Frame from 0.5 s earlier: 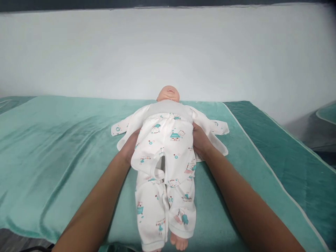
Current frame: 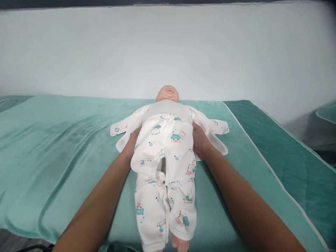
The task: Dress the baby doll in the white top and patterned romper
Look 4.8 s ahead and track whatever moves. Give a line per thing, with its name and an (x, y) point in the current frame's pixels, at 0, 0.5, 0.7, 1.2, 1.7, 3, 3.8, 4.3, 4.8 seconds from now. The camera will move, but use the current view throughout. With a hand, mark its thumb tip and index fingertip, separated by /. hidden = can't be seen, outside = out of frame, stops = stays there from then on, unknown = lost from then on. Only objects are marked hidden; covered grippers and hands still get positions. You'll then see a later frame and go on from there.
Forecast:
white patterned romper pants: (164, 171) (165, 168) (166, 167) (166, 168) (166, 168) (166, 173) (170, 164) (169, 162) (168, 161)
right hand: (179, 127)/(177, 123) (182, 129)/(178, 126) (185, 129)/(181, 130) (185, 127)/(184, 131) (187, 125)/(188, 123) (182, 130)/(184, 129) (177, 111)/(179, 113) (177, 109)/(180, 115) (177, 117)/(172, 110)

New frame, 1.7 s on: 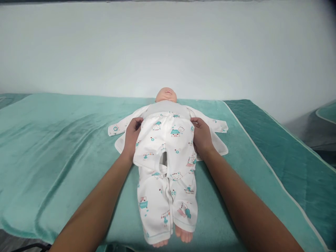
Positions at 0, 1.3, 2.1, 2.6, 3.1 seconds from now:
white patterned romper pants: (166, 167) (166, 172) (170, 162) (169, 160) (168, 159)
left hand: (147, 125)/(145, 122) (154, 127)/(151, 124) (150, 110)/(146, 111) (149, 107)/(148, 111) (150, 115)/(157, 108)
right hand: (187, 123)/(188, 122) (182, 128)/(184, 127) (177, 110)/(179, 112) (178, 108)/(180, 113) (177, 115)/(172, 108)

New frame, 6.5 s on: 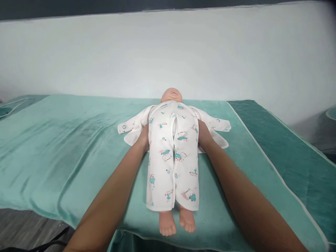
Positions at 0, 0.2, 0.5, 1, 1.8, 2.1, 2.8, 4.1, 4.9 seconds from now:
white patterned romper pants: (173, 151) (173, 149) (173, 149) (174, 159) (172, 172) (173, 169) (174, 166) (171, 152) (170, 162)
white long-sleeved baby top: (174, 124) (174, 124) (174, 124) (174, 124) (174, 124) (174, 124) (174, 124) (174, 124) (171, 132)
right hand: (188, 125)/(183, 122) (189, 124)/(185, 120) (196, 135)/(193, 126) (195, 208)/(193, 196) (208, 230)/(200, 221) (197, 220)/(188, 214) (209, 203)/(203, 201) (187, 162)/(185, 160) (214, 139)/(220, 139)

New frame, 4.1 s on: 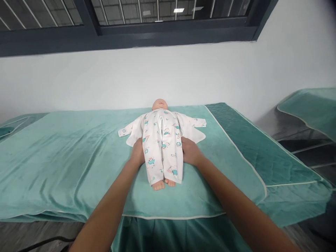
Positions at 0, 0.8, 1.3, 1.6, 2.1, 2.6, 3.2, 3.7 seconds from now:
white long-sleeved baby top: (163, 128) (163, 133) (160, 132) (161, 133) (161, 131) (163, 135) stops
left hand: (152, 145)/(152, 143) (135, 142)/(133, 139) (132, 141)/(128, 140) (130, 138)/(129, 139) (160, 128)/(164, 132) (157, 107)/(162, 108) (154, 108)/(156, 110) (156, 106)/(157, 109)
right hand: (175, 151)/(174, 150) (195, 133)/(200, 133) (170, 140)/(171, 140) (171, 115)/(171, 119) (164, 109)/(165, 112) (161, 111)/(165, 115) (162, 105)/(164, 108) (159, 108)/(158, 110)

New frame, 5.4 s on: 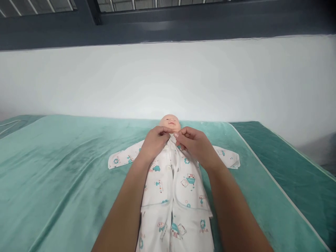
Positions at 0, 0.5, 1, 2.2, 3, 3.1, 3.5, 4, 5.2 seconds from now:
left hand: (169, 136)/(174, 134) (166, 136)/(174, 139) (165, 142)/(167, 145) (170, 146)/(168, 149) (172, 146)/(167, 152) (173, 148)/(167, 153) (168, 150)/(166, 149) (167, 155)/(166, 149) (163, 142)/(171, 135)

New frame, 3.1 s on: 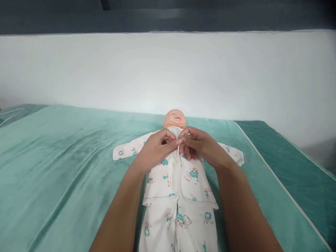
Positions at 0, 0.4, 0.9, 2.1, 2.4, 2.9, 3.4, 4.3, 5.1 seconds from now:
left hand: (181, 141)/(174, 145) (176, 143)/(173, 142) (174, 147)/(174, 142) (170, 135)/(177, 129) (169, 135)/(180, 135) (168, 135)/(172, 135) (178, 160)/(175, 163) (179, 162)/(174, 165) (183, 161)/(177, 161)
right hand: (180, 136)/(181, 142) (184, 131)/(183, 133) (181, 133)/(176, 130) (181, 133)/(173, 137) (183, 134)/(174, 133) (179, 161)/(198, 176) (185, 171)/(189, 180) (183, 163)/(192, 178) (182, 159)/(187, 174)

